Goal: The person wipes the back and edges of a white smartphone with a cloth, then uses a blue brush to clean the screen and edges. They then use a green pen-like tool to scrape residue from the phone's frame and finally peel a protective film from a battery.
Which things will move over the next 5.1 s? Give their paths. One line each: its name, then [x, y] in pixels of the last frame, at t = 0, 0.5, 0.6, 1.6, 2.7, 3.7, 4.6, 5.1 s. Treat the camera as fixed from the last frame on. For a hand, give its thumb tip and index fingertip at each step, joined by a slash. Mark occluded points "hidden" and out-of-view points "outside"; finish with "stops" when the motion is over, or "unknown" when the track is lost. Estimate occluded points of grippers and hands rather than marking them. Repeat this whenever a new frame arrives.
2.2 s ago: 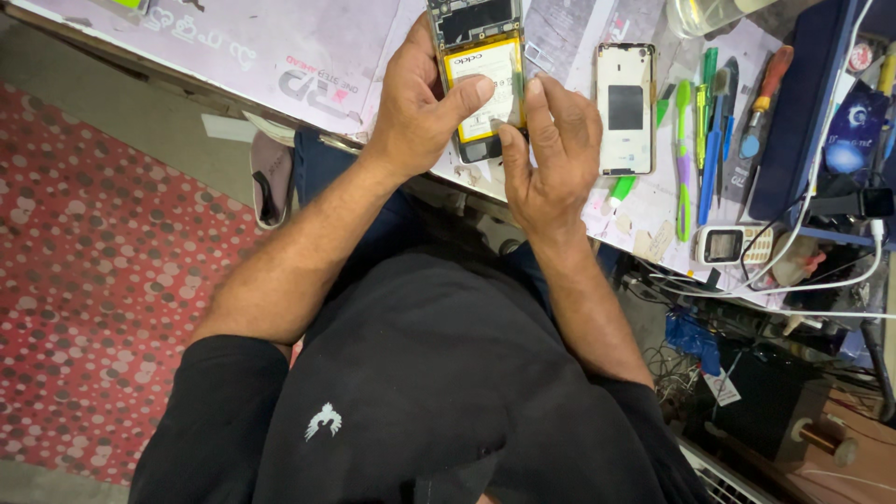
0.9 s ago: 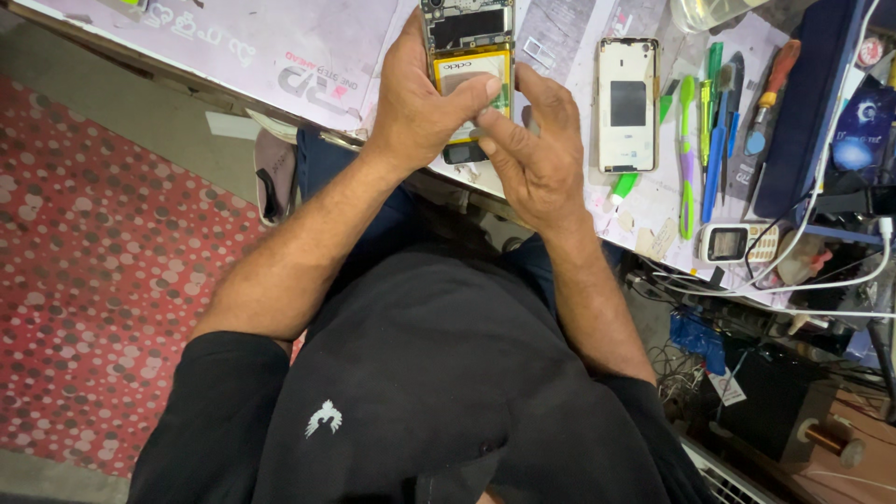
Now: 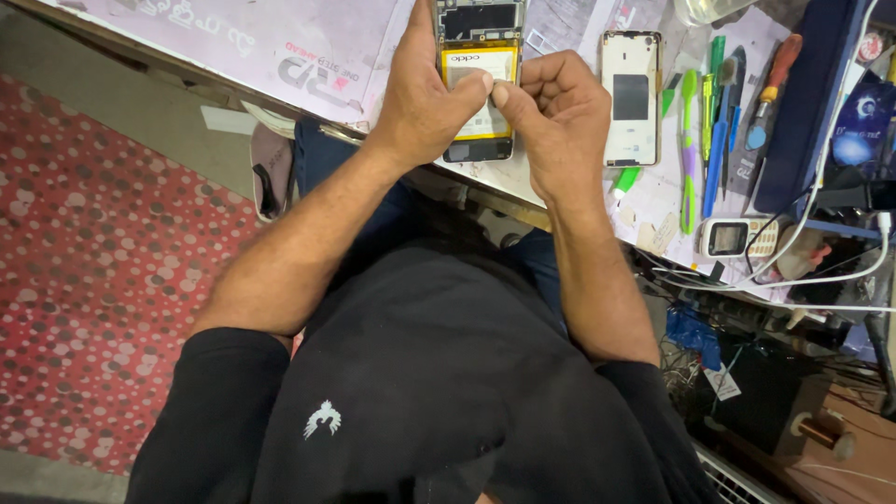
left hand: [483, 78]/[467, 4] [497, 82]/[477, 13] [497, 77]/[478, 25] [494, 68]/[484, 29] [505, 94]/[481, 19] [489, 84]/[483, 11] [491, 85]/[481, 1] [490, 83]/outside
right hand: [497, 90]/[515, 79] [482, 103]/[504, 83] [499, 114]/[505, 84] [504, 116]/[517, 97] [508, 114]/[518, 99] [510, 121]/[518, 97] [532, 56]/[526, 83] [505, 81]/[524, 80]

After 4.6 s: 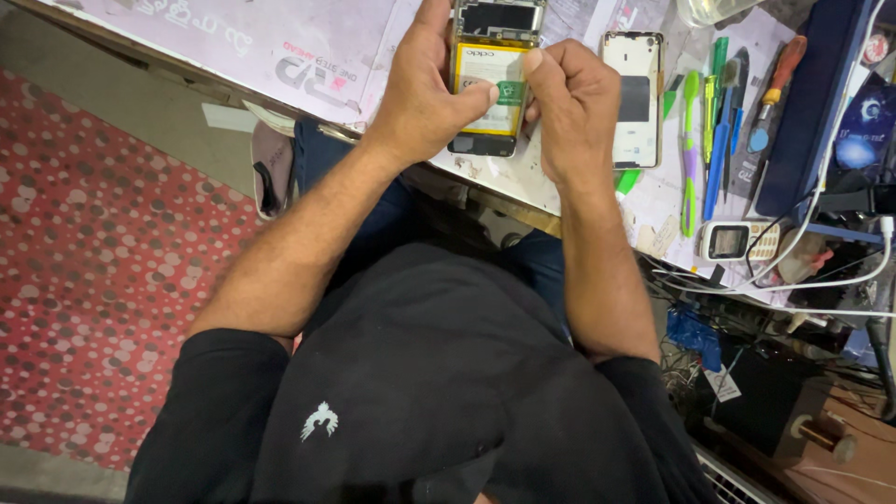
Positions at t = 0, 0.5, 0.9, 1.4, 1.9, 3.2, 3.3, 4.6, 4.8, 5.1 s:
opened smartphone with yellow-edged battery: [491, 76] [492, 76] [497, 79] [494, 78] [495, 79] [496, 77] [495, 77] [493, 68] [492, 65] [432, 44]
left hand: [493, 88]/[484, 4] [492, 86]/outside [496, 93]/outside [495, 90]/outside [498, 88]/[489, 6] [499, 87]/[489, 1] [498, 86]/[490, 7] [474, 76]/outside [472, 71]/outside outside
right hand: [534, 60]/[528, 86] [507, 84]/[525, 83] [516, 73]/[533, 96] [528, 86]/[528, 95] [510, 82]/[527, 95] [538, 84]/[530, 101] [528, 90]/[529, 103] [513, 110]/[538, 69] [545, 96]/[545, 70] [561, 108]/[564, 94]

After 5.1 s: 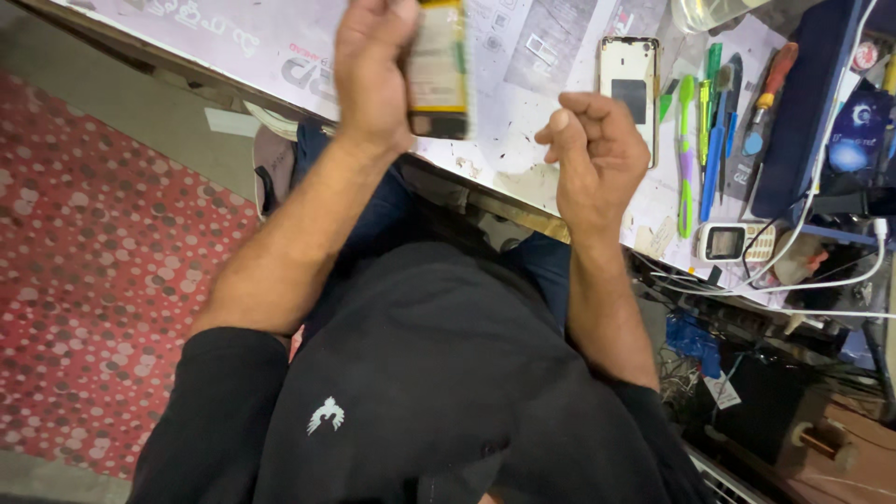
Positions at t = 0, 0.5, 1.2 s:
opened smartphone with yellow-edged battery: [437, 53] [432, 57] [467, 73]
left hand: [403, 7]/outside outside/[420, 18] [456, 40]/[431, 6]
right hand: [561, 114]/[564, 102] [507, 148]/[515, 143] [502, 146]/[511, 142]

